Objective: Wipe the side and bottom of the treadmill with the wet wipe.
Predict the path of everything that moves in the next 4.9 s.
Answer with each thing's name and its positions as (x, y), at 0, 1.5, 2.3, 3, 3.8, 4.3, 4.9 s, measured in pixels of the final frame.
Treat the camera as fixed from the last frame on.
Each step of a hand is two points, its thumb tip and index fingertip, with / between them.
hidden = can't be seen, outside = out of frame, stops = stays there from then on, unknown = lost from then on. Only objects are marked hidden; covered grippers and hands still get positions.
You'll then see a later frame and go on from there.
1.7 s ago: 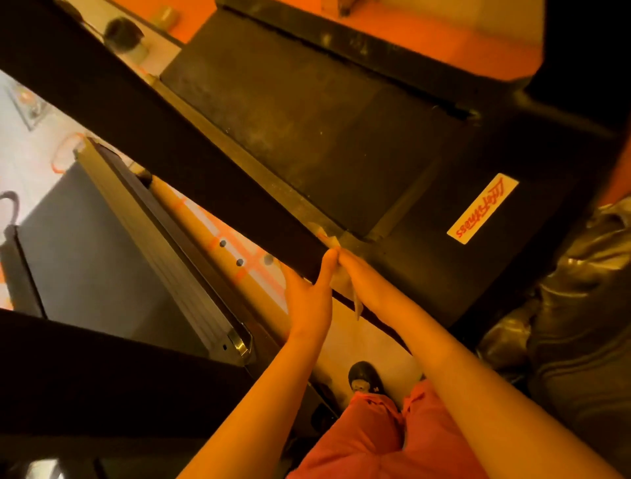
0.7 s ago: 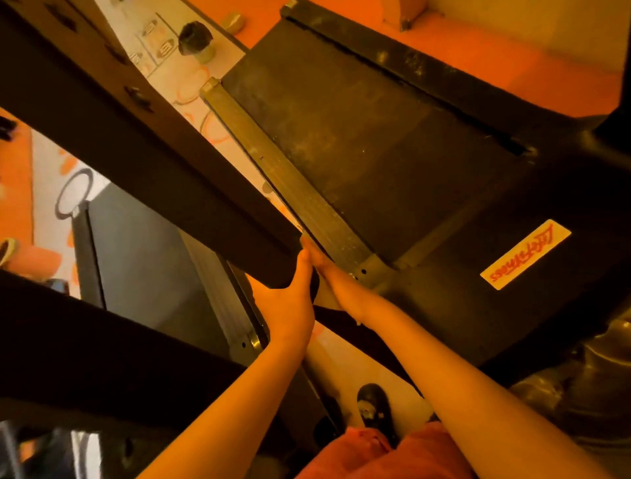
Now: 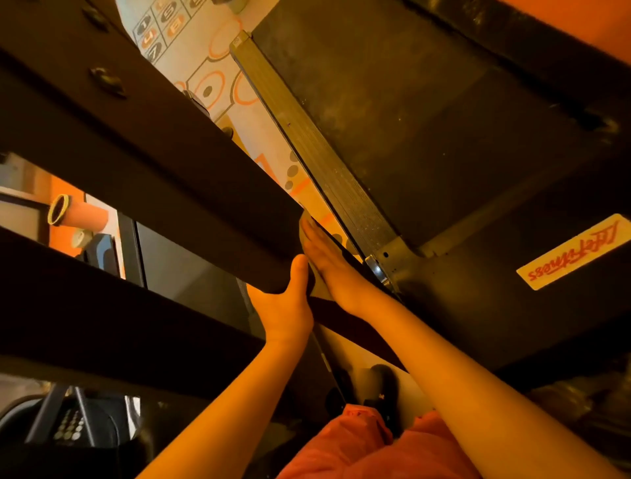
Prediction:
white wet wipe: (310, 252) (323, 248) (342, 266) (326, 285) (291, 287) (283, 252) (276, 237)
left hand: (296, 254)/(270, 249) (298, 258)/(266, 252) (306, 256)/(269, 250) (315, 247)/(262, 231) (234, 215)/(171, 187) (233, 196)/(182, 179) (230, 203)/(182, 185)
right hand: (304, 238)/(304, 213) (313, 230)/(311, 215) (326, 238)/(330, 230) (317, 244)/(311, 222) (281, 244)/(274, 214) (256, 197)/(257, 176) (251, 189)/(247, 163)

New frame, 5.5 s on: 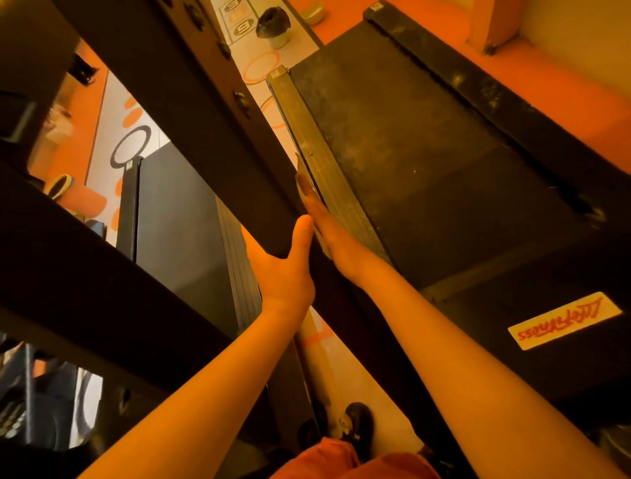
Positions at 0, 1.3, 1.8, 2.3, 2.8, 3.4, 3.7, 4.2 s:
white wet wipe: (315, 225) (324, 232) (336, 255) (322, 282) (318, 279) (316, 257) (314, 257) (321, 254)
left hand: (317, 208)/(256, 200) (306, 220)/(256, 209) (308, 217)/(261, 207) (311, 212)/(259, 199) (303, 214)/(260, 199) (300, 213)/(250, 207) (300, 210)/(255, 208) (314, 211)/(256, 205)
right hand: (309, 192)/(301, 171) (310, 192)/(308, 188) (328, 218)/(320, 218) (332, 247)/(323, 216) (319, 240)/(314, 203) (310, 220)/(304, 185) (307, 222)/(302, 186) (319, 216)/(307, 189)

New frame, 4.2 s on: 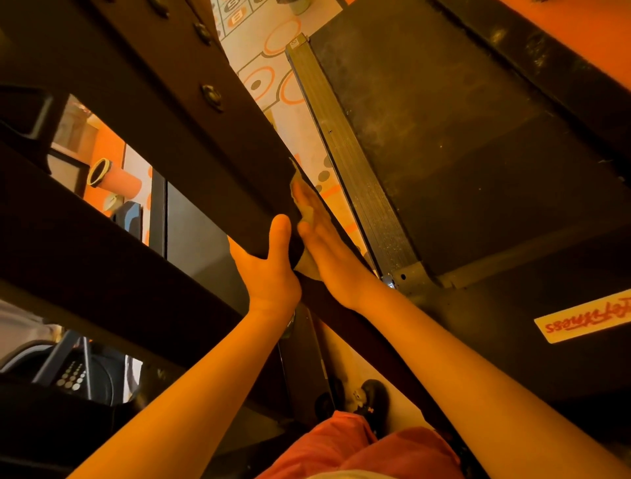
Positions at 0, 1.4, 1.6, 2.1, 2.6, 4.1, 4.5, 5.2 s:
white wet wipe: (307, 252) (302, 199) (306, 192) (314, 206) (314, 251) (286, 221) (284, 226) (273, 211)
left hand: (292, 211)/(244, 201) (293, 212)/(247, 207) (291, 219)/(251, 208) (292, 213)/(246, 197) (269, 210)/(232, 187) (217, 190)/(209, 158) (219, 196)/(214, 167) (218, 198)/(221, 172)
right hand: (298, 216)/(297, 182) (293, 175)/(296, 153) (292, 165)/(296, 153) (299, 188)/(311, 173) (297, 203)/(295, 182) (245, 147)/(256, 135) (259, 180)/(262, 139) (232, 139)/(243, 108)

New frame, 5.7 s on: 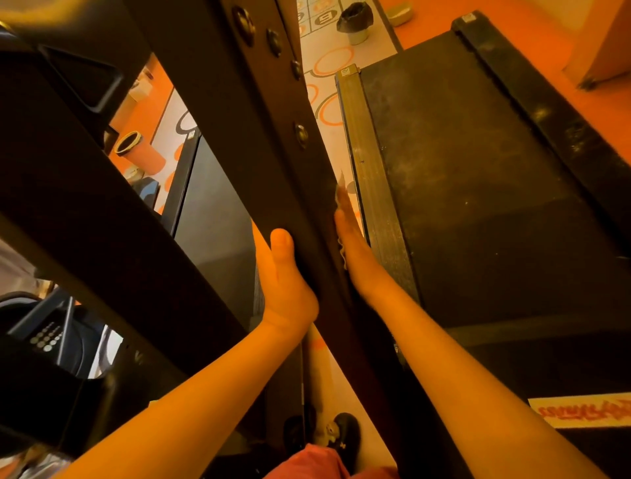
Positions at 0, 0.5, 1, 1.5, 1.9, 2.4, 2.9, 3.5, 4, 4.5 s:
white wet wipe: (341, 237) (334, 214) (308, 224) (316, 170) (321, 172) (325, 254) (304, 248) (255, 224) (236, 230) (221, 146)
left hand: (290, 227)/(277, 203) (295, 235)/(280, 206) (290, 229)/(290, 229) (289, 233)/(278, 198) (293, 235)/(278, 197) (286, 227)/(274, 191) (303, 222)/(276, 183) (250, 206)/(250, 161) outside outside
right hand: (335, 205)/(332, 183) (319, 163)/(325, 161) (298, 163)/(306, 121) (309, 150)/(300, 145) (310, 137)/(297, 142) (326, 199)/(330, 177) (311, 202)/(306, 169) (269, 184)/(263, 132) (240, 203)/(264, 158) (199, 131)/(262, 55)

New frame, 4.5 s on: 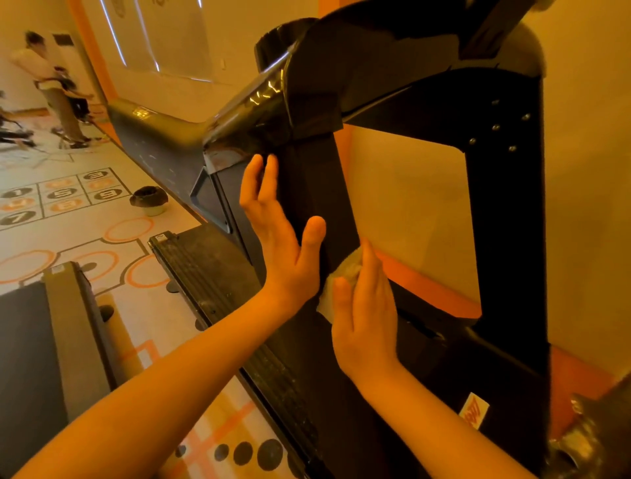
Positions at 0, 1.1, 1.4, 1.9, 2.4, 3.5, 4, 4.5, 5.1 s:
white wet wipe: (338, 281) (307, 180) (322, 217) (342, 293) (363, 323) (401, 438) outside outside outside
left hand: (313, 203)/(269, 159) (298, 218)/(272, 164) (306, 224)/(278, 166) (319, 234)/(280, 186) (362, 289)/(294, 237) (402, 426)/(338, 384) unknown
right hand: (341, 272)/(364, 229) (298, 142)/(319, 140) (323, 197)/(329, 199) (350, 274)/(353, 263) (362, 308)/(363, 283) (409, 456)/(397, 436) unknown

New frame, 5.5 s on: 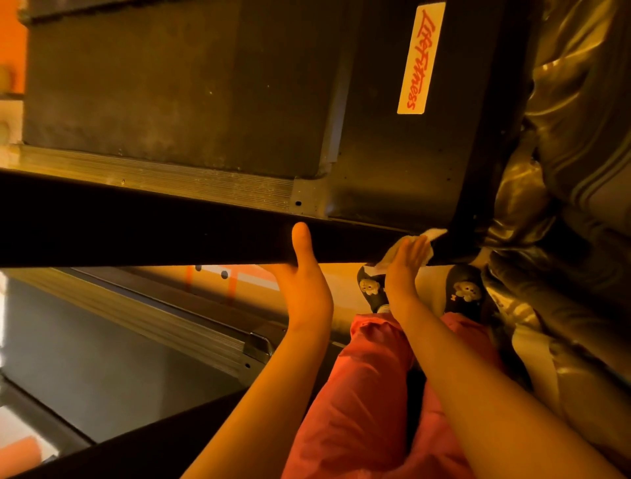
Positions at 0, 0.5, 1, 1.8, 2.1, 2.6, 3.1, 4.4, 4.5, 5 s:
white wet wipe: (404, 252) (413, 251) (324, 205) (209, 335) (122, 434) (102, 380) (132, 331) (339, 265) (345, 266) (405, 271)
left hand: (303, 226)/(265, 236) (300, 233)/(247, 234) (310, 247)/(303, 236) (112, 348)/(158, 340) outside/(50, 381) (45, 338)/(49, 353) (116, 325)/(109, 319) (320, 258)/(322, 258) (324, 259)/(329, 257) (403, 262)/(402, 261)
right hand: (406, 242)/(423, 237) (405, 242)/(416, 240) (312, 234)/(326, 195) (223, 312)/(197, 263) (146, 409)/(63, 357) (70, 398)/(125, 370) (121, 326)/(123, 345) (339, 268)/(317, 233) (342, 266)/(321, 241) (338, 268)/(325, 254)

